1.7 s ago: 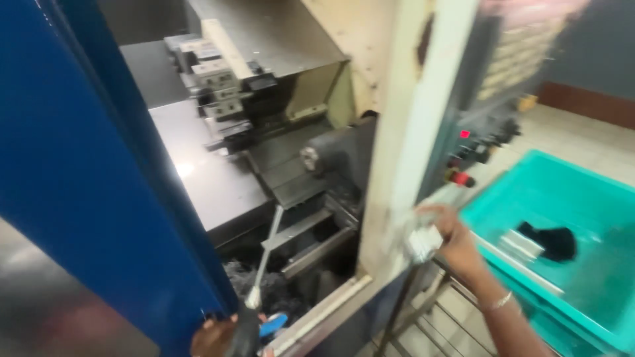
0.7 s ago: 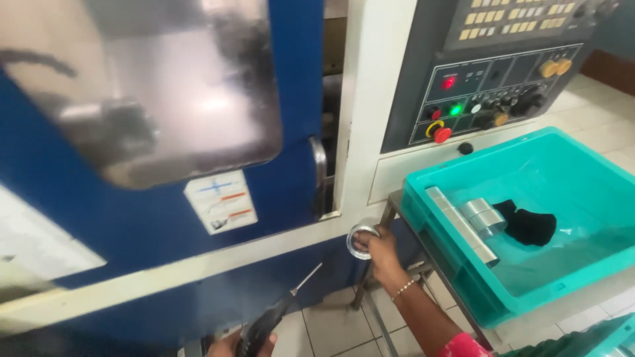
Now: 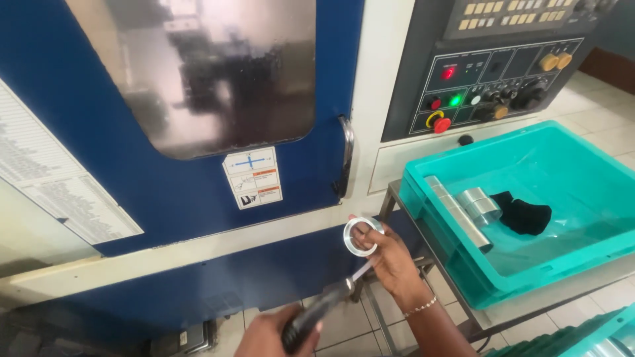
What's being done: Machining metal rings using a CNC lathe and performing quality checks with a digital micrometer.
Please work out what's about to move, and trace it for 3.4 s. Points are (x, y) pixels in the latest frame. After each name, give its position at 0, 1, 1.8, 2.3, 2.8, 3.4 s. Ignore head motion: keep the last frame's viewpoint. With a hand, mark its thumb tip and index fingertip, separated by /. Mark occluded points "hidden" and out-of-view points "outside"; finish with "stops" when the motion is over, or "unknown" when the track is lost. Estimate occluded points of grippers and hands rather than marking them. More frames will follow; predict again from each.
black air blow gun with metal nozzle: (319, 309) (288, 291) hidden hidden (248, 291) (223, 285)
shiny metal ring: (363, 236) (369, 236) (329, 227) (313, 220) (323, 221) (307, 221)
left hand: (310, 322)/(301, 312) (289, 312)/(281, 295) unknown
right hand: (363, 235)/(353, 222) (368, 236)/(360, 220) (326, 215)/(320, 208) (296, 212)/(301, 208) (288, 209)/(297, 212) (274, 206)/(282, 208)

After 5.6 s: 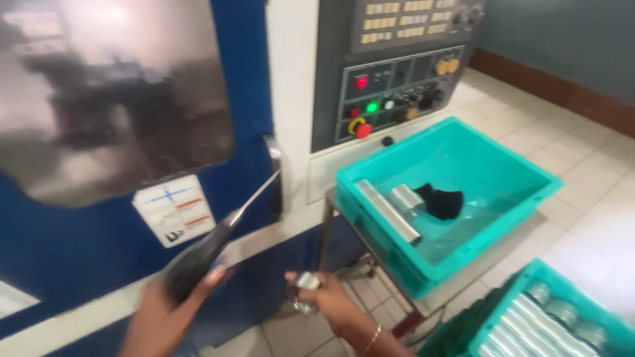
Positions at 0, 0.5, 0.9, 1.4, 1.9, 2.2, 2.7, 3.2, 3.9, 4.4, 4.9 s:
black air blow gun with metal nozzle: (203, 256) (439, 279) hidden hidden hidden hidden hidden hidden hidden hidden hidden
shiny metal ring: (307, 293) (253, 327) outside hidden hidden hidden hidden hidden hidden hidden hidden
left hand: (219, 280)/(215, 264) (427, 291)/(418, 249) outside unknown

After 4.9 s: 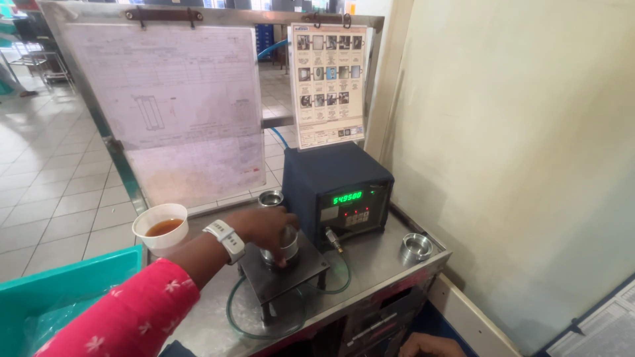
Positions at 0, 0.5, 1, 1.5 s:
shiny metal ring: (281, 247) (218, 198) (203, 269) hidden
left hand: (287, 261)/(292, 224) (228, 223)/(221, 192) (204, 296)/(216, 273) outside

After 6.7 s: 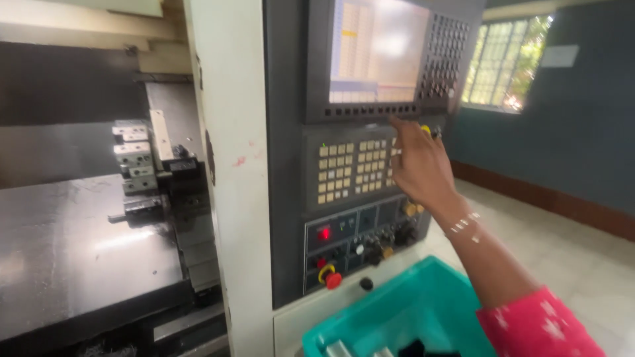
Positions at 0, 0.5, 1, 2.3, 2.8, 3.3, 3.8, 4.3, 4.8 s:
shiny metal ring: hidden outside outside (39, 292) outside (3, 278) outside outside outside
right hand: (403, 159)/(393, 123) outside/(393, 351) outside (34, 272)/(33, 285) outside outside (94, 342)/outside (136, 344)/outside (77, 344)/(85, 353)

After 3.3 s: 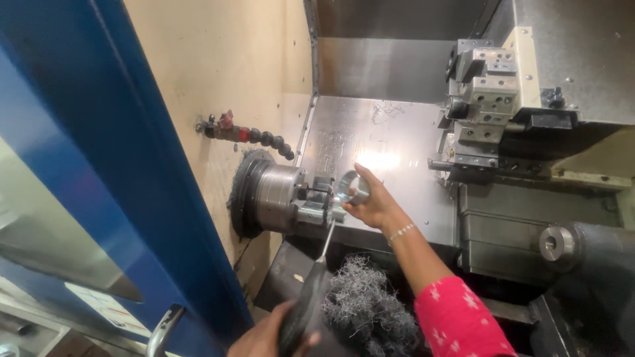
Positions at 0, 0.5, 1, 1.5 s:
black air blow gun with metal nozzle: (308, 297) (335, 247) (334, 235) (338, 226)
shiny metal ring: (352, 189) (391, 314) (426, 325) (391, 296)
left hand: (313, 333)/(298, 300) (321, 269)/(321, 260) (319, 256)/(318, 248) (324, 253)/(321, 242)
right hand: (357, 164)/(347, 178) (401, 285)/(392, 299) (433, 309)/(419, 315) (394, 284)/(386, 285)

